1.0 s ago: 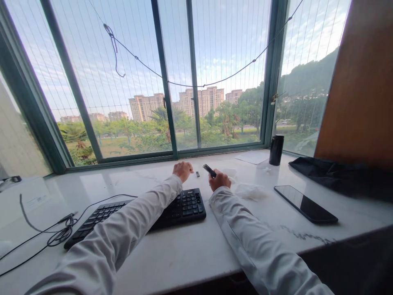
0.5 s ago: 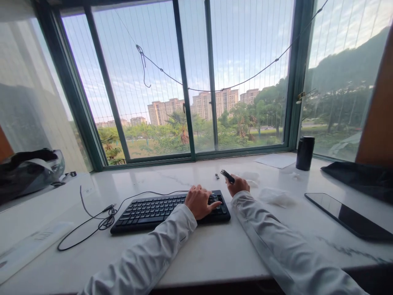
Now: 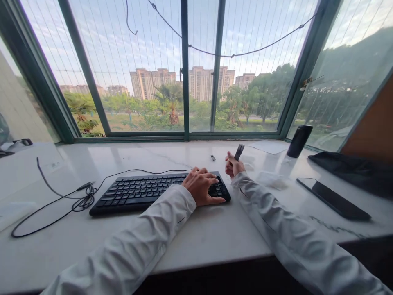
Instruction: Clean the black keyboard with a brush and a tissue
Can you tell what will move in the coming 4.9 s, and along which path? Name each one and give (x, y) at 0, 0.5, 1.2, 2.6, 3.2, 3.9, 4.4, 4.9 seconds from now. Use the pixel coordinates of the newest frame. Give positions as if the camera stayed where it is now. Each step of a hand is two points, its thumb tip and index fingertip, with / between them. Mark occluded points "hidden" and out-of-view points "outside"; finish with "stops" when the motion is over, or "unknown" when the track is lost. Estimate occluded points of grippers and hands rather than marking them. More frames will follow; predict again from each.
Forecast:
black cleaning brush tool: (238, 155) (236, 158) (233, 160) (235, 162) (223, 160) (219, 163) (228, 158) (218, 158)
small black keycap: hidden hidden hidden hidden (207, 168) (208, 168) (219, 163) hidden
left hand: (226, 202)/(220, 183) (222, 192)/(218, 183) (221, 190)/(221, 184) (222, 181)/(219, 180) (207, 164)/(206, 164) (207, 165)/(206, 165) (206, 171)/(201, 176) (205, 171)/(200, 176)
right hand: (227, 151)/(228, 160) (228, 152)/(230, 165) (223, 154)/(228, 168) (222, 160)/(231, 173) (210, 168)/(213, 169) (210, 172)/(210, 164) (219, 166)/(222, 162) (217, 164)/(219, 163)

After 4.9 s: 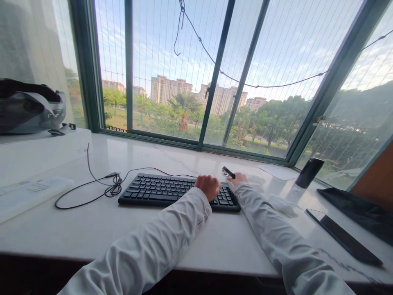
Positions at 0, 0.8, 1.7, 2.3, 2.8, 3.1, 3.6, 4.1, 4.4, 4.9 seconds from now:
black cleaning brush tool: (229, 173) (227, 175) (242, 166) (240, 168) (236, 168) (234, 168) (235, 169) (236, 170) (244, 168) (233, 172)
left hand: (220, 183)/(214, 187) (220, 183)/(213, 187) (222, 181)/(216, 185) (222, 187)/(222, 186) (222, 187)/(222, 186) (221, 188)/(222, 186) (223, 186)/(222, 186) stops
right hand: (227, 179)/(229, 178) (226, 178)/(228, 178) (236, 159)/(232, 167) (235, 162)/(233, 174) unknown

